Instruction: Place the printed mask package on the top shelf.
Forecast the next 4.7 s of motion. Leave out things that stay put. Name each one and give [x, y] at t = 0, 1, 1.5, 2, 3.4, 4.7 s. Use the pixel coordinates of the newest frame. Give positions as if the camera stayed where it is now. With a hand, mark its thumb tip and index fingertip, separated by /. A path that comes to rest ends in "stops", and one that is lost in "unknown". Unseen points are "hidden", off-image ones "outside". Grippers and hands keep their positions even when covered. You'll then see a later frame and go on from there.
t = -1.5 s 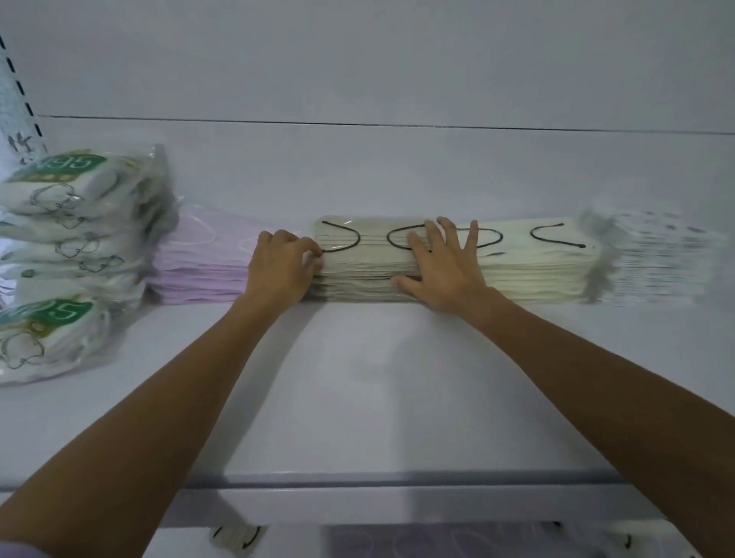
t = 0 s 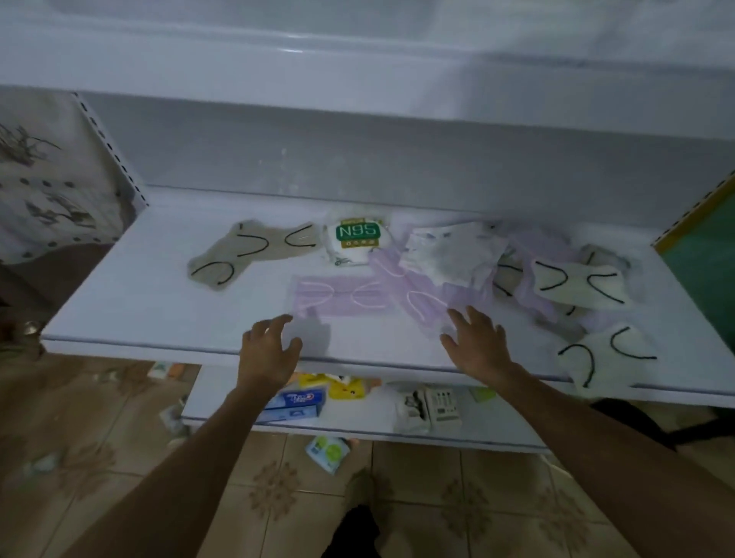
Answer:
white printed mask packets: [454, 253] [379, 272] [351, 276] [361, 277] [378, 281] outside
purple mask packets: [385, 293] [358, 319] [346, 326] [342, 312] [354, 302] [354, 302]
left hand: [295, 341]/[286, 322] [326, 303]/[315, 301] [325, 311]/[294, 310] [315, 296]/[305, 301] [352, 295]/[338, 293] [313, 30]/outside
right hand: [441, 332]/[449, 305] [376, 366]/[372, 343] [362, 319]/[366, 272] [384, 271]/[377, 277] [396, 277]/[400, 259] outside

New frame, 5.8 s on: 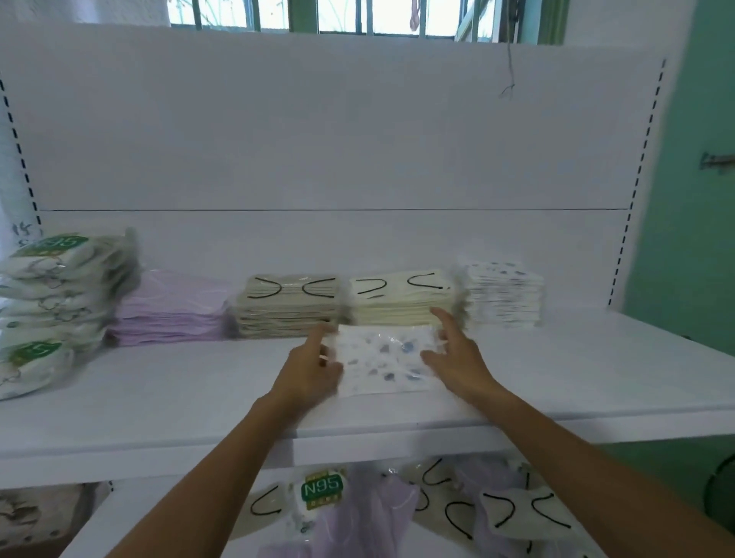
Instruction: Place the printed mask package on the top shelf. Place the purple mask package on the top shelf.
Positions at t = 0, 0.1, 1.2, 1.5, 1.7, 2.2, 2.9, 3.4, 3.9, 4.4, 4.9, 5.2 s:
white printed mask packets: [386, 359] [387, 359] [488, 258] [488, 261] stops
purple mask packets: [365, 515] [365, 515] [365, 515] [365, 515] [365, 515] [365, 515] [365, 515] [365, 515] [365, 515] outside outside outside
left hand: [341, 363]/[342, 331] [346, 358]/[345, 327] [495, 274]/[477, 245] [491, 266]/[468, 254] [491, 274]/[459, 264] [491, 293]/[485, 273] [533, 457]/[501, 421] outside outside outside outside outside
right hand: [423, 349]/[428, 306] [427, 350]/[426, 309] [517, 273]/[523, 241] [518, 268]/[530, 249] [506, 284]/[517, 251] [513, 274]/[514, 250] [578, 417]/[562, 374] outside outside [359, 545]/[404, 511] outside/[395, 542] outside

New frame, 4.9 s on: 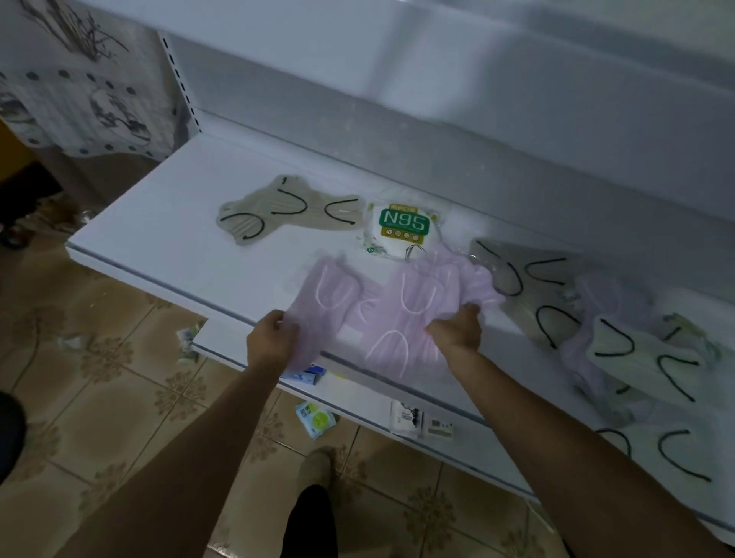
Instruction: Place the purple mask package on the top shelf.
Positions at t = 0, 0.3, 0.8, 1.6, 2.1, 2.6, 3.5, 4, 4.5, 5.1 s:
purple mask packets: [390, 311] [377, 317] [391, 319] [387, 314] [402, 317] [367, 314] outside hidden hidden hidden
left hand: [294, 322]/[293, 324] [309, 323]/[314, 328] [371, 330]/[333, 297] [352, 324]/[350, 299] [348, 311]/[337, 286] [326, 310]/[285, 293] outside unknown
right hand: [435, 328]/[464, 309] [429, 339]/[437, 334] [443, 319]/[461, 296] [426, 324]/[446, 284] [467, 335]/[476, 330] [419, 308]/[440, 304] [242, 307]/[277, 250] unknown

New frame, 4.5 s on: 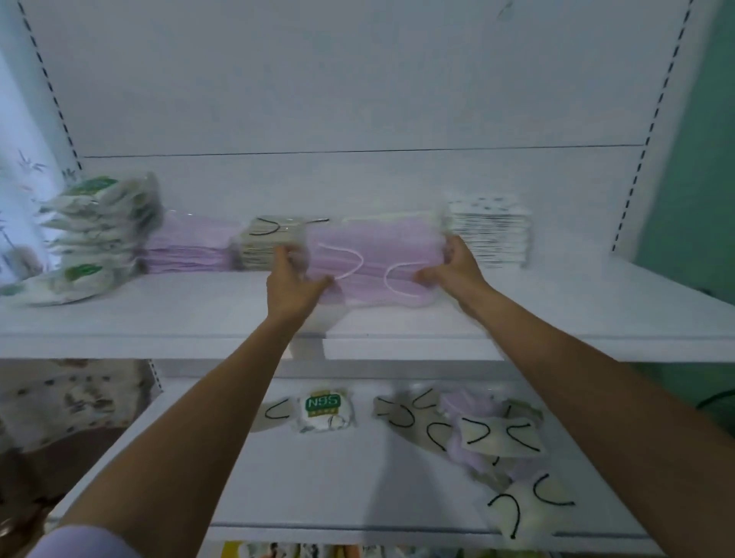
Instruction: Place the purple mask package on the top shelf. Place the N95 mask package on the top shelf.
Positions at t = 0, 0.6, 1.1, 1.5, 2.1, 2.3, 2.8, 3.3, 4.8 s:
purple mask packets: [373, 262] [362, 280] [217, 269] [172, 221] [166, 216] [164, 216] [155, 221] [158, 241] hidden
left hand: [331, 277]/[301, 254] [292, 291]/[279, 277] [187, 296]/[167, 274] [155, 254]/[149, 236] [178, 252]/[178, 231] [178, 247]/[178, 225] [163, 248]/[165, 219] [183, 317]/[191, 314] [310, 497]/[300, 481]
right hand: [414, 277]/[427, 242] [410, 273]/[426, 236] [255, 298]/[274, 246] [212, 242]/[233, 209] [189, 242]/[202, 203] [182, 240]/[202, 215] [180, 246]/[188, 201] [246, 297]/[253, 267] [353, 442]/[353, 416]

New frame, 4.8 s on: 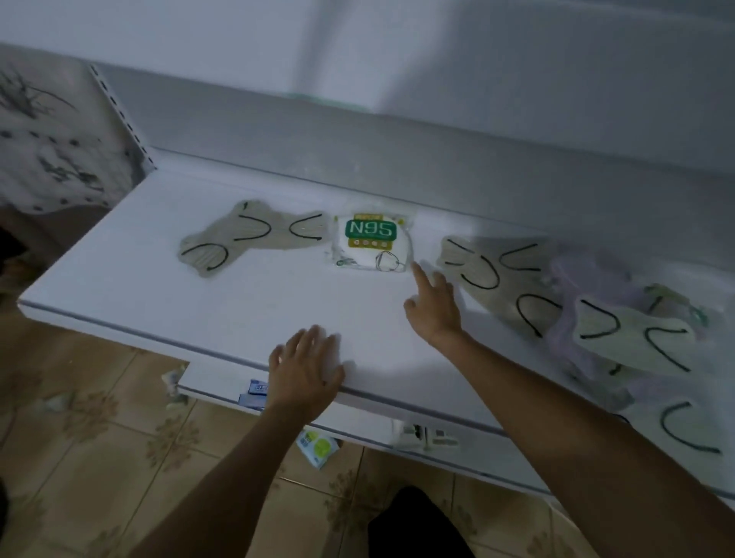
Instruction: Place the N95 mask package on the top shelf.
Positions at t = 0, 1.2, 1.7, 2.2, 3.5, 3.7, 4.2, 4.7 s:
N95 mask package: [371, 239] [522, 359] [541, 353] [564, 368] [574, 398] [554, 394] [180, 431] hidden
N95 mask package: [675, 305] [675, 305] [684, 309] hidden [655, 302] [550, 323] [229, 309] hidden
left hand: [344, 363]/[331, 329] [486, 376]/[450, 354] [503, 351]/[467, 339] [521, 361]/[483, 346] [512, 383]/[505, 390] [479, 374]/[489, 384] [101, 328]/[163, 328] unknown
right hand: [411, 297]/[416, 261] [530, 405]/[521, 377] [733, 346]/[728, 355] outside [681, 341]/[679, 300] [609, 384]/[583, 315] [364, 394]/[316, 246] unknown

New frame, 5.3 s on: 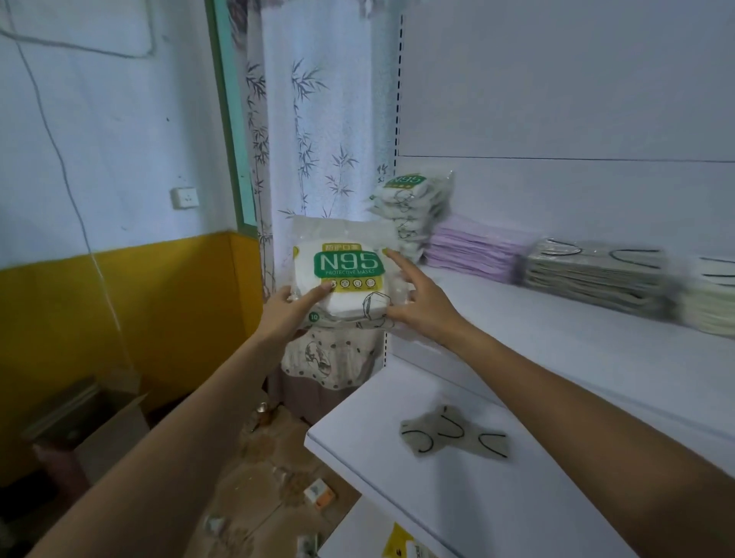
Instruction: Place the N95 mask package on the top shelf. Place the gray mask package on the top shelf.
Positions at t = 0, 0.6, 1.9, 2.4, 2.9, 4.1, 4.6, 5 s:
N95 mask package: [339, 290] [364, 234] [357, 250] hidden hidden hidden hidden hidden
N95 mask package: [345, 270] [364, 207] [362, 236] hidden hidden hidden hidden hidden
gray mask packets: [451, 434] [451, 434] [451, 434] [451, 434] [447, 431] [492, 510] outside outside
left hand: [336, 280]/[308, 285] [339, 220]/[331, 207] [437, 370]/[448, 342] [399, 465]/[402, 439] [405, 430]/[401, 421] [461, 497]/[431, 468] outside/[559, 520] [574, 555]/[556, 524]
right hand: [379, 310]/[384, 251] [385, 240]/[389, 220] [454, 388]/[466, 353] [479, 511]/[496, 481] [495, 444]/[525, 447] [537, 530]/[534, 509] outside outside

